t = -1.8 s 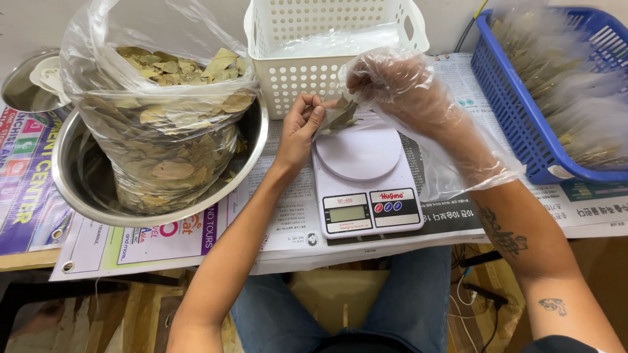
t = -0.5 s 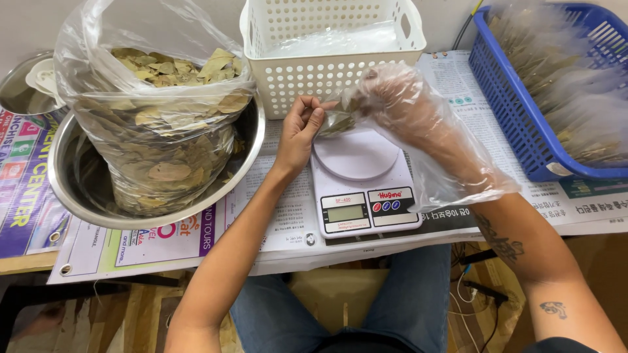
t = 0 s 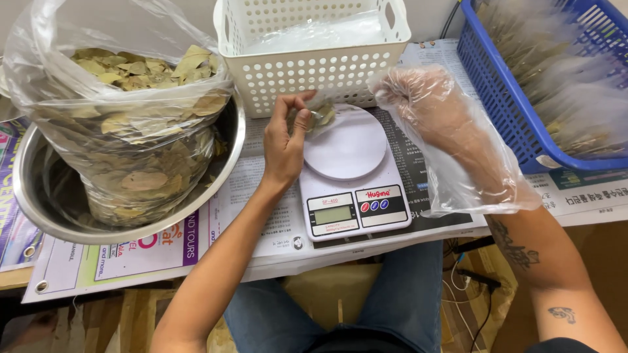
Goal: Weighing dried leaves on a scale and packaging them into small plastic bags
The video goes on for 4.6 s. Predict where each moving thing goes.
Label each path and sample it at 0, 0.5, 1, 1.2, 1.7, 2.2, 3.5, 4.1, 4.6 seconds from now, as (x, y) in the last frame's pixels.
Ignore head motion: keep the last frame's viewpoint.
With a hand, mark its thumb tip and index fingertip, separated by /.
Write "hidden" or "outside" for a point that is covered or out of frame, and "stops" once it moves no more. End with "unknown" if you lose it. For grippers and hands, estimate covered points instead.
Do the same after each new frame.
small clear plastic bag of bay leaves: (320, 115) (324, 122) (313, 111) (312, 111) (319, 112) (321, 117) (319, 125) (322, 128) (306, 141)
left hand: (307, 106)/(307, 109) (304, 116)/(304, 122) (284, 107)/(289, 114) (285, 108)/(290, 114) (289, 108)/(295, 115) (294, 110)/(299, 117) (296, 118)/(297, 125) (298, 115)/(301, 120) (297, 131)/(298, 133)
right hand: (374, 94)/(378, 104) (370, 126)/(362, 133) (363, 126)/(353, 112) (373, 122)/(362, 112) (373, 108)/(372, 107) (389, 113)/(386, 109) (332, 100)/(332, 99) (359, 114)/(361, 116) (351, 89)/(343, 82)

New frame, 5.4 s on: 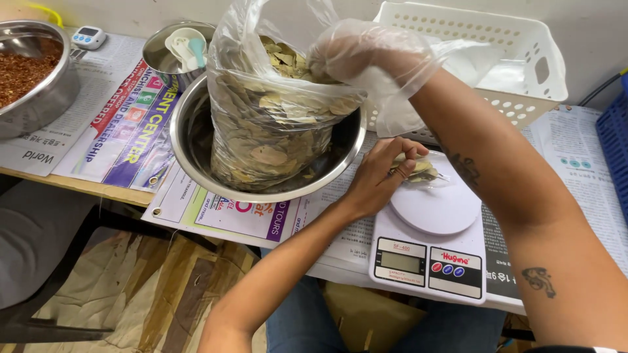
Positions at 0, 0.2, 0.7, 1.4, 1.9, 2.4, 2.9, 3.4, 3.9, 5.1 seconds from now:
handful of dried bay leaves: hidden hidden hidden (298, 58) (298, 55) (310, 71) (315, 54) (406, 59) (535, 161) (457, 181)
left hand: (412, 163)/(412, 164) (412, 164)/(413, 166) (411, 160)/(411, 165) (408, 162)/(407, 164) (410, 158)/(408, 163) (411, 154)/(408, 165) (408, 154)/(405, 161) (405, 147)/(404, 152) (409, 151)/(405, 154) (417, 158)/(412, 162)
right hand: (323, 68)/(325, 80) (311, 86)/(321, 88) (317, 82)/(319, 89) (325, 31)/(305, 33) (306, 46)/(307, 43) (317, 69)/(299, 80) (308, 45)/(305, 39) (521, 65)/(440, 49) (534, 156)/(522, 140) (441, 160)/(461, 154)

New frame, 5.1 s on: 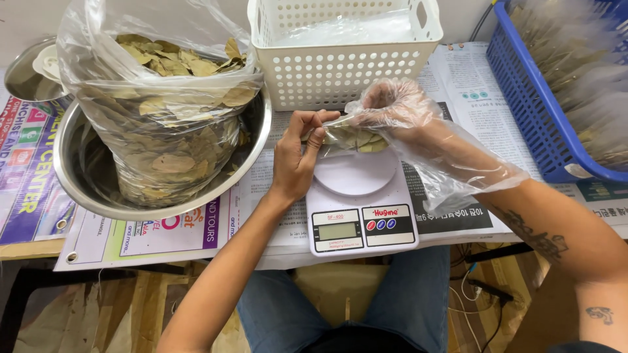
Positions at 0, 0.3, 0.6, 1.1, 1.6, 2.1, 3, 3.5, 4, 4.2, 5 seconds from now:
small clear plastic bag of bay leaves: (339, 134) (339, 134) (342, 137) (343, 138) (342, 130) (339, 133) (335, 139) (336, 150) (358, 126) (366, 109) (343, 113)
handful of dried bay leaves: (365, 138) (371, 137) (371, 144) (360, 136) (348, 127) hidden hidden hidden hidden hidden hidden
left hand: (322, 127)/(321, 131) (320, 125)/(319, 130) (323, 127)/(322, 133) (333, 135)/(328, 140) (320, 127)/(319, 133) (317, 124)/(319, 128) (362, 175)/(320, 100) (351, 174)/(331, 102) (353, 163)/(331, 84) (358, 145)/(358, 100) (356, 136)/(348, 102)
right hand: (345, 123)/(361, 112) (355, 111)/(356, 115) (375, 146)/(362, 123) (352, 125)/(361, 114) (368, 130)/(359, 118) (368, 115)/(354, 111) (360, 130)/(356, 123) (367, 165)/(345, 145) (382, 103)/(398, 120) (406, 70)/(399, 77) (365, 94)/(353, 104)

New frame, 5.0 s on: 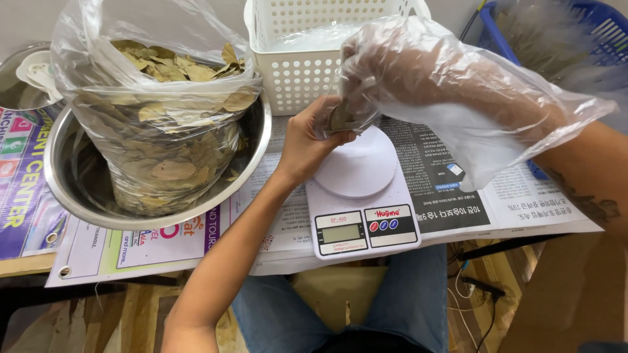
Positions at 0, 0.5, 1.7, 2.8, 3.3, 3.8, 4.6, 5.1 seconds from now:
small clear plastic bag of bay leaves: (345, 115) (338, 104) (344, 119) (347, 117) (341, 113) (337, 114) (335, 123) (345, 123)
small bunch of dried bay leaves: hidden (352, 77) (358, 104) (365, 69) (358, 50) (347, 20) hidden hidden
left hand: (359, 137)/(350, 103) (354, 134)/(342, 93) (359, 146)/(353, 106) (347, 131)/(339, 102) (333, 114)/(332, 90) (328, 113)/(327, 99) (330, 123)/(327, 104) (337, 126)/(331, 108)
right hand: (366, 95)/(355, 106) (347, 82)/(342, 77) (361, 103)/(368, 116) (376, 65)/(369, 67) unknown

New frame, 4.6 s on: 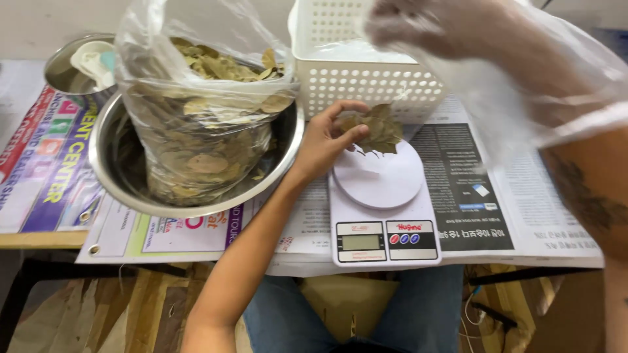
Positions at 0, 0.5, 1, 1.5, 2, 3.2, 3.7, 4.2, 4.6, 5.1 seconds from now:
small clear plastic bag of bay leaves: (375, 129) (396, 133) (381, 137) (409, 116) (390, 116) (392, 132) (386, 149) (393, 145) stops
left hand: (368, 129)/(367, 110) (375, 132)/(371, 114) (375, 122)/(368, 101) (377, 138)/(366, 92) (377, 137)/(375, 116) (373, 128)/(371, 119) (376, 146)/(369, 128) (366, 124)/(362, 107) (357, 114)/(361, 101) (352, 112)/(369, 110)

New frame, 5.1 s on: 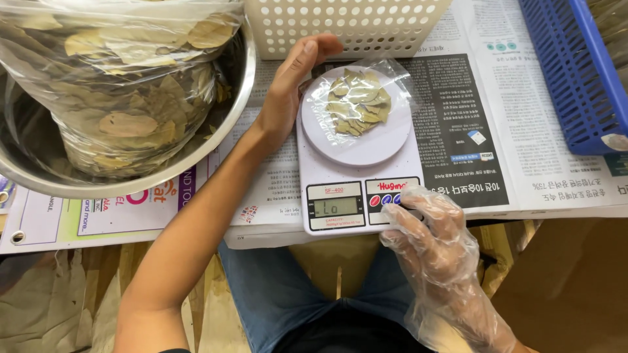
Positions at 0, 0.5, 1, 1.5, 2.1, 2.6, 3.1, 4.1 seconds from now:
left hand: (313, 47)/(340, 44) (311, 47)/(337, 39) (320, 51)/(345, 41) (322, 52)/(346, 43) (325, 59)/(345, 45) (342, 70)/(346, 48) (478, 297)/(493, 292) (311, 156)/(312, 146)
right hand: (386, 233)/(389, 205) (393, 212)/(417, 191) (384, 213)/(402, 181) (378, 216)/(395, 178) (394, 211)/(414, 181) (410, 201)/(428, 156) (426, 159)/(455, 121) (372, 218)/(377, 181)

